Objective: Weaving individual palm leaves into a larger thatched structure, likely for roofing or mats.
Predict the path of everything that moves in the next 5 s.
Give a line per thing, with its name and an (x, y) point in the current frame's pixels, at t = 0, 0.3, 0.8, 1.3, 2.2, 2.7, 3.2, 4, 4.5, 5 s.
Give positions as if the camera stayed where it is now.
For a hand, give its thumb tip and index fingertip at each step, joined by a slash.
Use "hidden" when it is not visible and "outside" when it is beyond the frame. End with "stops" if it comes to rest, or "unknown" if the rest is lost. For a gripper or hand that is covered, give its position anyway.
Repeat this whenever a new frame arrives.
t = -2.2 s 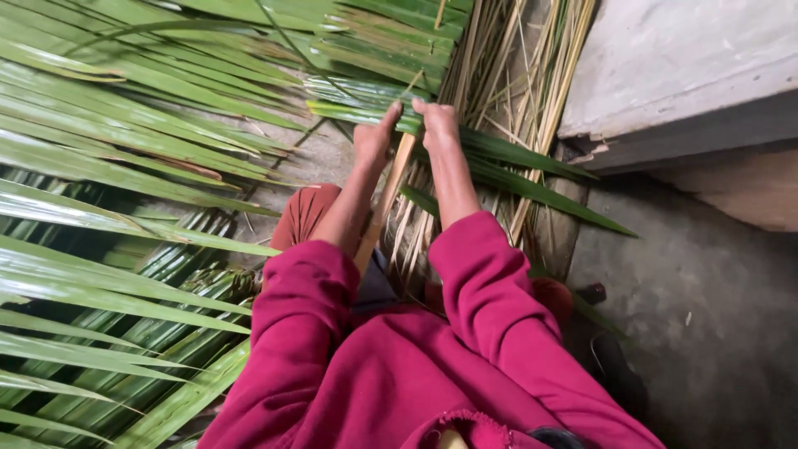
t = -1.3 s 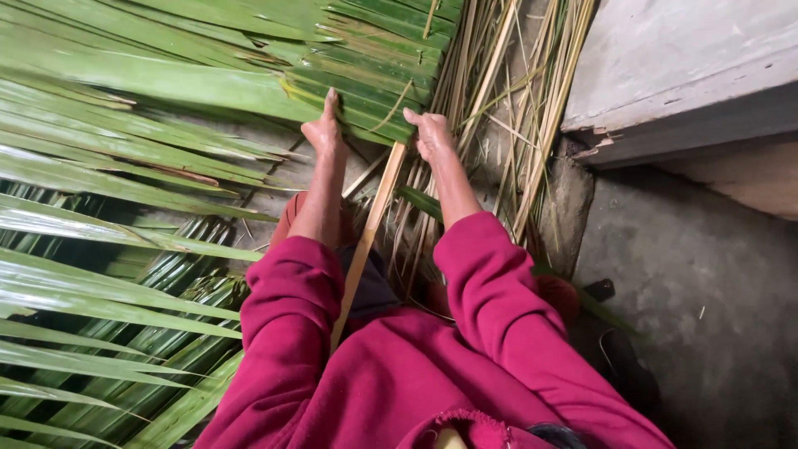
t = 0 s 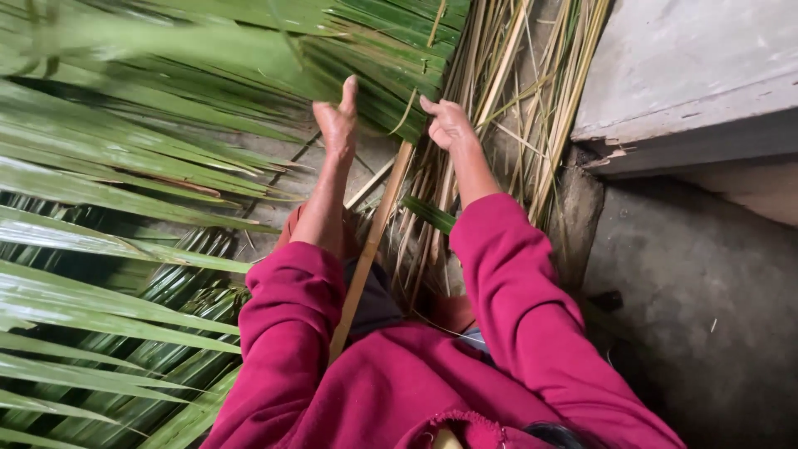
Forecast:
folded green palm leaf: (368, 102) (365, 111) (367, 112) (364, 110) (365, 113) (363, 114) (358, 115) (355, 115) (356, 116) (360, 109)
thin stitching strip: (404, 112) (404, 112) (404, 112) (404, 112) outside (483, 43) (483, 163) (434, 255) (397, 192) (274, 174)
left hand: (357, 74)/(342, 73) (345, 90)/(342, 104) (348, 88)/(339, 102) (399, 94)/(389, 111) (400, 107)/(402, 125) (395, 105)/(398, 123) (392, 107)/(393, 122) (389, 108)/(393, 119) (397, 106)/(385, 123) (402, 96)/(390, 113)
right hand: (423, 101)/(444, 101) (411, 93)/(441, 91) (420, 106)/(438, 94) (404, 100)/(434, 91) (449, 34)/(453, 34) (447, 77)/(445, 76) (429, 86)/(429, 82) (422, 97)/(421, 88) (412, 97)/(414, 94) (414, 109)/(444, 97)

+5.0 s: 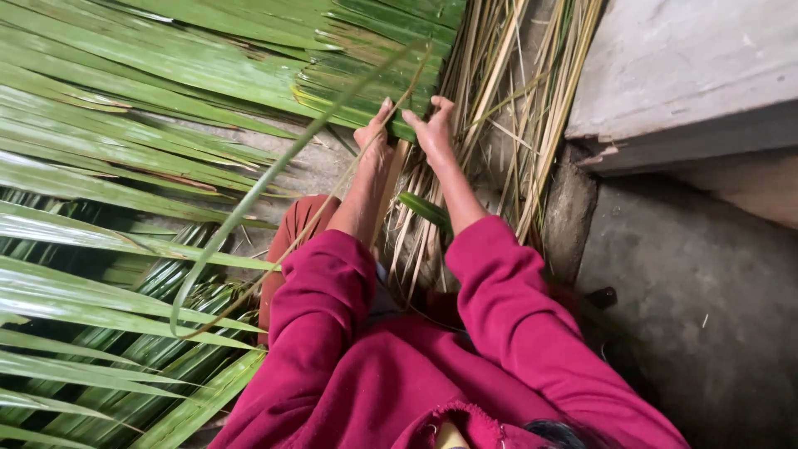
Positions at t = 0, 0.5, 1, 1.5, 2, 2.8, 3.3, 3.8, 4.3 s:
folded green palm leaf: (352, 111) (353, 101) (353, 94) (355, 97) (350, 98) (352, 103) (344, 112) (341, 119) (332, 121)
thin stitching strip: (268, 177) (268, 177) (305, 169) (179, 48) (266, 113) (332, 148) (365, 216) (331, 240) (394, 259)
left hand: (393, 98)/(382, 114) (404, 91)/(386, 106) (401, 86)/(382, 102) (401, 90)/(382, 108) (400, 90)/(383, 106) (399, 93)/(385, 108) (390, 107)/(381, 122) (377, 131)/(373, 150) (372, 135)/(381, 102)
right hand: (406, 110)/(435, 98) (444, 99)/(448, 97) (435, 95)/(434, 93) (450, 144)/(435, 117) (420, 117)/(423, 118) (423, 123)/(414, 119) (396, 114)/(397, 115) (391, 124)/(401, 108) (388, 126)/(398, 110)

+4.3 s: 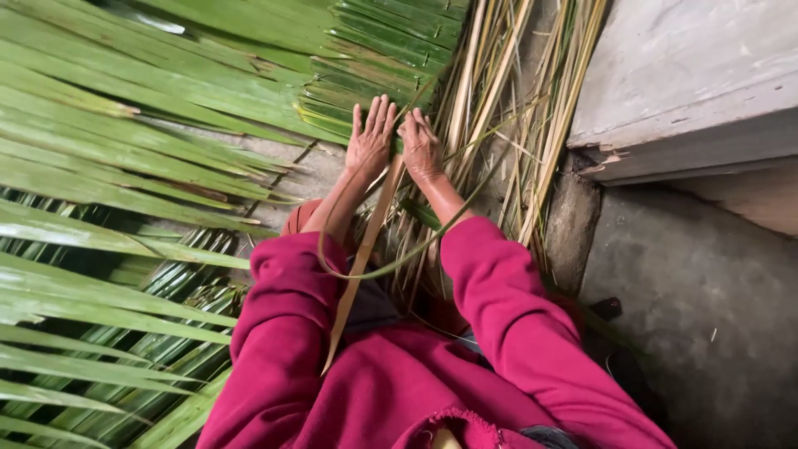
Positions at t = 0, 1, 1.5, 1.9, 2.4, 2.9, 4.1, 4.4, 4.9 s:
thin stitching strip: (399, 262) (349, 71) (427, 50) (375, 48) (423, 33) (427, 55) stops
left hand: (382, 138)/(392, 105) (386, 142)/(391, 109) (382, 141)/(393, 109) (386, 140)/(393, 108) (387, 138)/(395, 107) (388, 137)/(401, 103) (398, 139)/(404, 108) stops
right hand: (398, 130)/(408, 114) (423, 114)/(419, 121) (455, 79)/(448, 62) (428, 82)/(419, 76) (415, 87)/(414, 85) (431, 114)/(430, 104) (401, 137)/(403, 138) (394, 144)/(402, 130) (389, 144)/(402, 138)

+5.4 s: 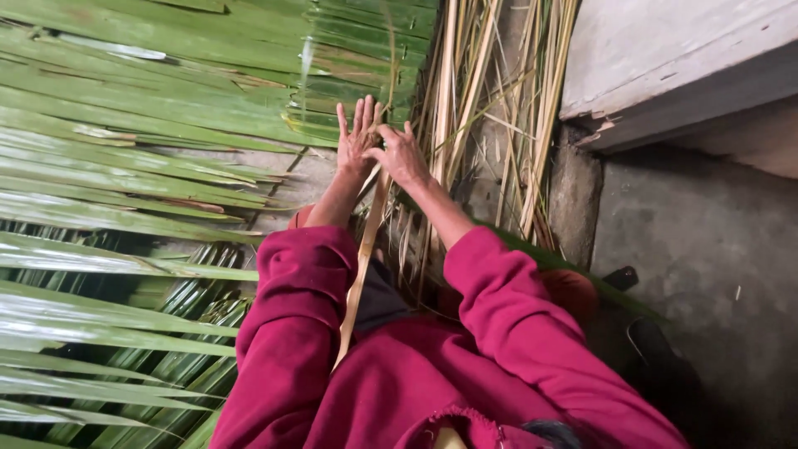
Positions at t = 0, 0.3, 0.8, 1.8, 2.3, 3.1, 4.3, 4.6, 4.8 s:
thin stitching strip: (393, 50) (392, 50) (391, 41) (375, 28) (366, 30) (367, 34) (326, 63) (373, 56) (375, 47)

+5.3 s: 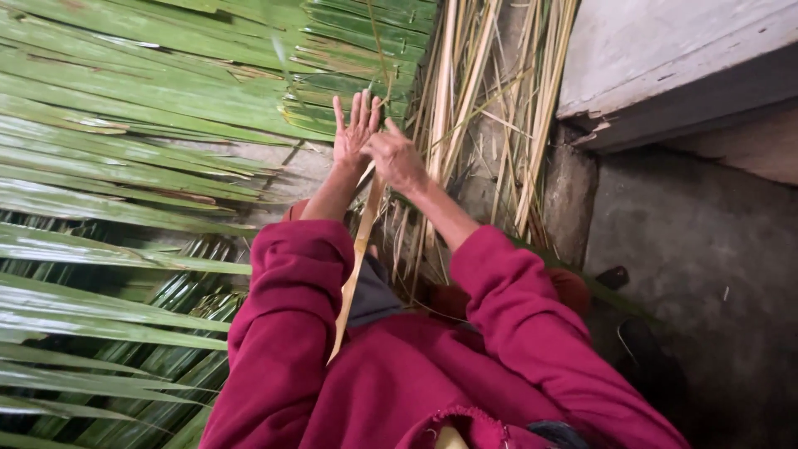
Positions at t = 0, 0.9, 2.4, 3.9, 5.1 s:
thin stitching strip: (377, 44) (370, 43) (283, 211) (372, 162) (181, 118)
right hand: (361, 150)/(372, 149) (377, 146)/(373, 136) (373, 144)/(378, 141) (372, 145)/(377, 145) (369, 162)/(371, 172)

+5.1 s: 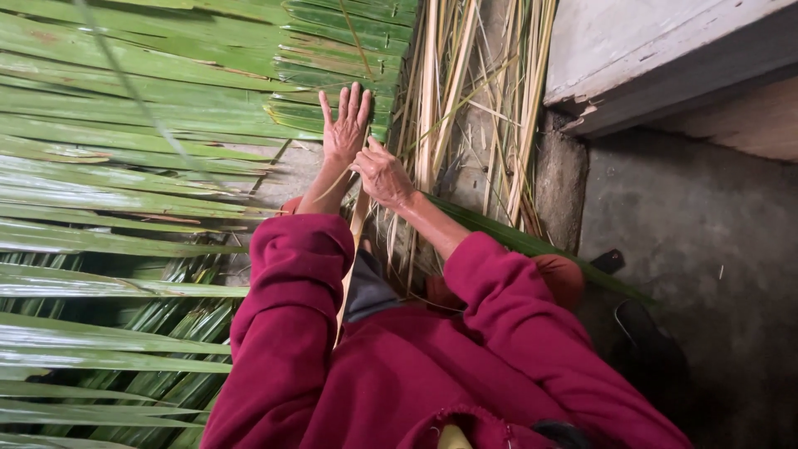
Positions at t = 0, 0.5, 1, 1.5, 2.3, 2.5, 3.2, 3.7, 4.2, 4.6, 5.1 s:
thin stitching strip: (156, 122) (350, 172) (182, 137) stops
long green palm leaf: hidden hidden hidden hidden hidden hidden hidden (176, 292) (305, 259) (293, 300) (442, 235)
left hand: (363, 124)/(367, 91) (349, 126)/(359, 91) (296, 171)/(299, 146) (184, 244)/(134, 232) (162, 244)/(147, 254) (109, 254)/(78, 228) (173, 252)/(152, 253) (204, 259)/(189, 243) (370, 243)/(363, 217) (509, 196)/(500, 182) (522, 157)/(487, 107)
right hand: (357, 161)/(359, 170) (363, 168)/(369, 143) (363, 176)/(373, 156) (369, 178)/(376, 171) (383, 187)/(382, 179) (386, 189)/(383, 180) (381, 196)/(380, 188) (380, 186)/(383, 180) (386, 240)/(388, 234) (336, 228)/(344, 217) (503, 106)/(537, 103)

